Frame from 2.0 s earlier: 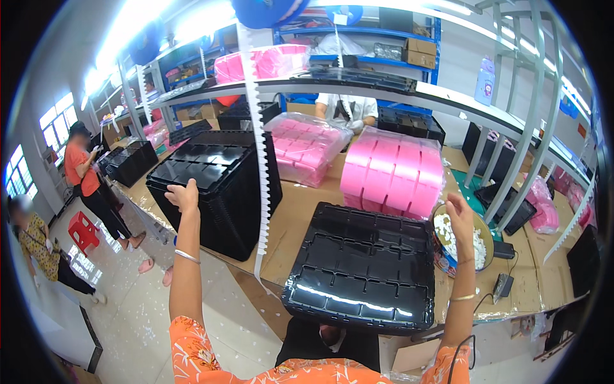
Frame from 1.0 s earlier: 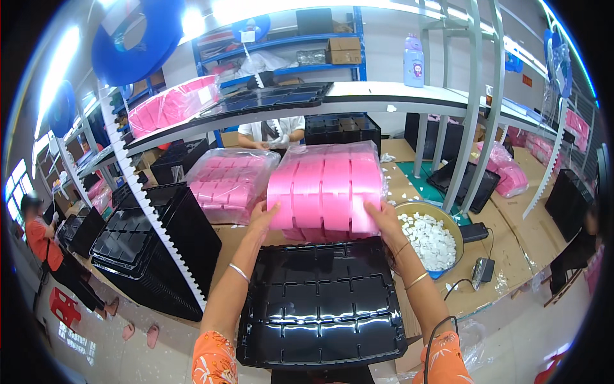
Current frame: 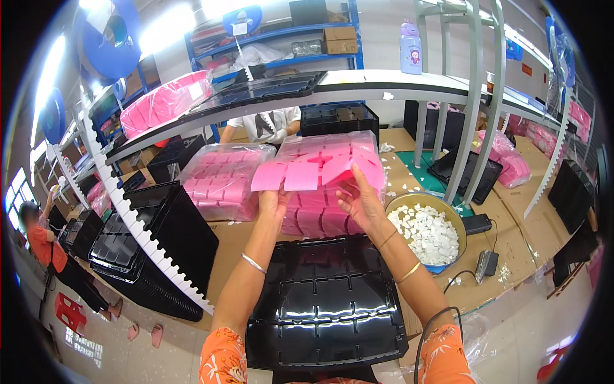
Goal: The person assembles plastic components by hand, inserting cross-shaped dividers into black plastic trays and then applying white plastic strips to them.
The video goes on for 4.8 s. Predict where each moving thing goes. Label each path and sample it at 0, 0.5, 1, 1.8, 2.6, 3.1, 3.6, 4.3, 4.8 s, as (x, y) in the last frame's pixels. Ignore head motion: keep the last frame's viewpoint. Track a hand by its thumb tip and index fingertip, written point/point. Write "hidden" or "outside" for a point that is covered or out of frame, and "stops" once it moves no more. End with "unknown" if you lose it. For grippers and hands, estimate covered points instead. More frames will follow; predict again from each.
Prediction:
white notched adhesive strip: (123, 206) (123, 206) (123, 206) (123, 206) (176, 240) (109, 303) (133, 293) (152, 268) (151, 256)
pink slotted foam sheet: (317, 171) (322, 172) (324, 159) (316, 181) stops
left hand: (272, 174)/(274, 170) (297, 189)/(296, 189) (295, 197)/(296, 201) (263, 275)/(264, 268) (226, 327)/(226, 329) (155, 339)/(165, 341) (231, 360)/(235, 359) (224, 356)/(224, 356) (241, 379)/(239, 380)
right hand: (354, 169)/(344, 175) (325, 181)/(321, 181) (329, 156)/(325, 153) (329, 247)/(322, 248) (286, 337)/(283, 336) (237, 374)/(229, 361) (248, 359)/(250, 355) (257, 296)/(258, 294) (271, 245)/(272, 243)

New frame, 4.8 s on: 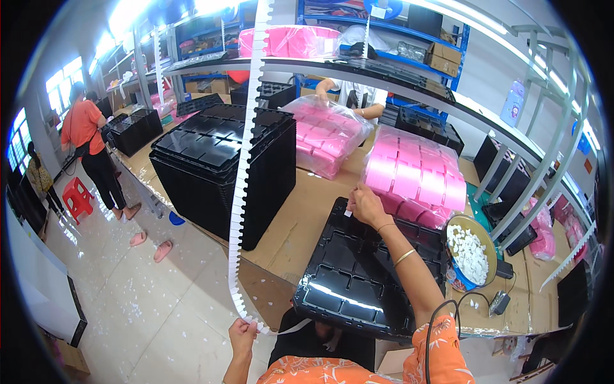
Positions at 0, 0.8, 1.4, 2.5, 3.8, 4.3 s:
white notched adhesive strip: (243, 168) (281, 171) (264, 204) (269, 209) (263, 200) (226, 185)
left hand: (255, 322)/(253, 323) (270, 312)/(269, 312) (281, 325)/(281, 325) (293, 333)/(288, 334) (288, 332)/(284, 330) (287, 347)/(283, 345)
right hand: (351, 207)/(354, 205) (334, 239)/(335, 237) (306, 329)/(305, 322) (321, 298)/(325, 296) (352, 342)/(350, 338) (429, 319)/(428, 317)

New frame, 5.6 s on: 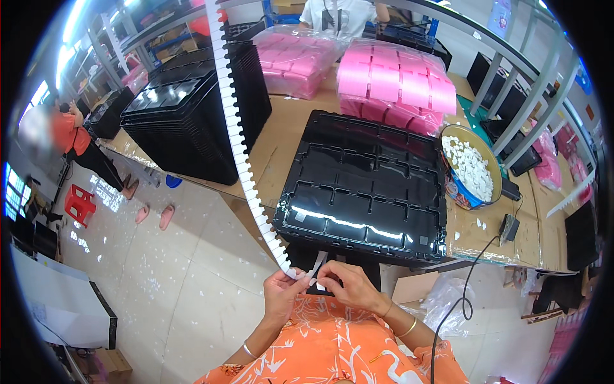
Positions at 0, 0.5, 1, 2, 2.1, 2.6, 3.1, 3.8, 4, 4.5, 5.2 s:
white notched adhesive strip: (238, 149) (239, 141) (212, 106) (275, 88) (270, 95) (273, 100) (274, 94) (175, 56) hidden (305, 31) (330, 26)
left hand: (308, 279)/(301, 273) (308, 277)/(308, 274) (280, 275)/(276, 277) (293, 277)/(290, 272) (298, 278)/(295, 269) (321, 261)/(316, 254) (289, 244)/(285, 238) (260, 214)/(258, 209) (314, 211)/(310, 204) (406, 162)/(412, 156) (408, 145)/(415, 141)
right hand: (323, 281)/(325, 277) (321, 278)/(320, 272) (429, 168)/(429, 165) (456, 155)/(453, 149) (472, 166)/(469, 160) (419, 212)/(413, 206) (317, 262)/(313, 267) (323, 273)/(315, 252) (364, 220)/(342, 217) (424, 163)/(426, 162) (423, 151)/(428, 150)

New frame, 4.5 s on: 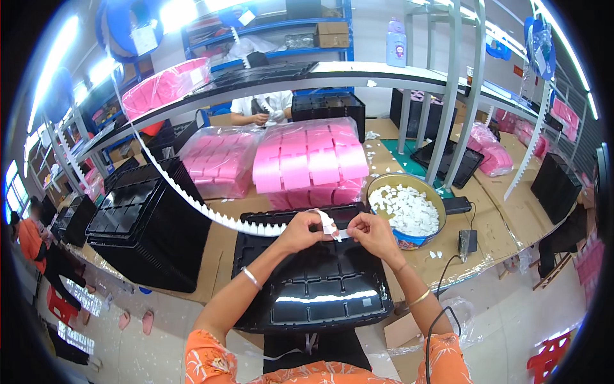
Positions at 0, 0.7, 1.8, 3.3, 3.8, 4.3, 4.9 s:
white notched adhesive strip: (182, 192) (220, 153) (184, 152) (155, 187) stops
left hand: (331, 239)/(335, 231) (335, 219)/(340, 212) (203, 268)/(204, 261) (271, 199)/(273, 180) (266, 185)/(266, 181) (283, 202)/(277, 166) (277, 182)/(272, 155)
right hand: (350, 231)/(352, 230) (352, 217)/(356, 214) (359, 181)/(365, 168) (355, 174)/(354, 170) (360, 168)/(357, 168) (357, 139)/(354, 137) (356, 121)/(347, 115)

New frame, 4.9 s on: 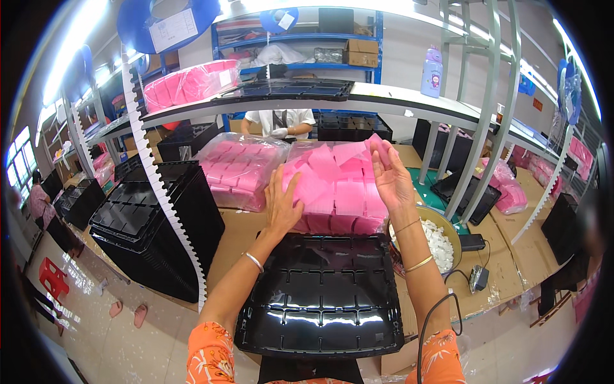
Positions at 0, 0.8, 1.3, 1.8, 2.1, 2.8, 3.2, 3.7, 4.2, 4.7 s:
black plastic tray: (319, 293) (319, 293) (319, 293) (319, 293) (319, 293) (319, 293) (319, 293) (322, 295) (321, 299) (290, 275)
pink slotted foam sheet: (336, 178) (340, 176) (329, 226) (319, 289) (323, 289) (321, 293) (321, 292) (322, 292) (322, 290) (294, 266)
left hand: (301, 201)/(299, 173) (315, 202)/(309, 168) (261, 248)/(275, 237) (253, 320)/(267, 313) (259, 315)/(275, 307) (294, 266)/(287, 244) (285, 267)/(274, 242) (263, 357)/(265, 342) (272, 352)/(258, 324) (191, 309)/(186, 302)
right hand: (393, 150)/(384, 142) (389, 144)/(380, 137) (392, 250)/(381, 247) (378, 328)/(376, 323) (383, 326)/(383, 321) (354, 269)/(361, 249) (367, 271)/(373, 250) (378, 357)/(383, 344) (382, 348)/(388, 339) (410, 336)/(437, 305)

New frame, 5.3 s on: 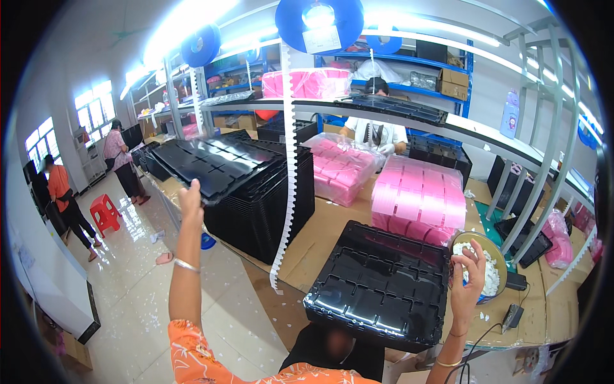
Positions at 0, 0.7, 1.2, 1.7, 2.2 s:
black plastic tray: (217, 163) (246, 159) (247, 166) stops
left hand: (194, 180)/(198, 184) (239, 173)/(233, 173) (258, 198)/(251, 200) (249, 199)/(247, 199) (275, 263)/(270, 254)
right hand: (460, 265)/(458, 260) (446, 269)/(443, 266) (446, 278)/(443, 275) (444, 287)/(442, 283) (397, 304)/(393, 298)

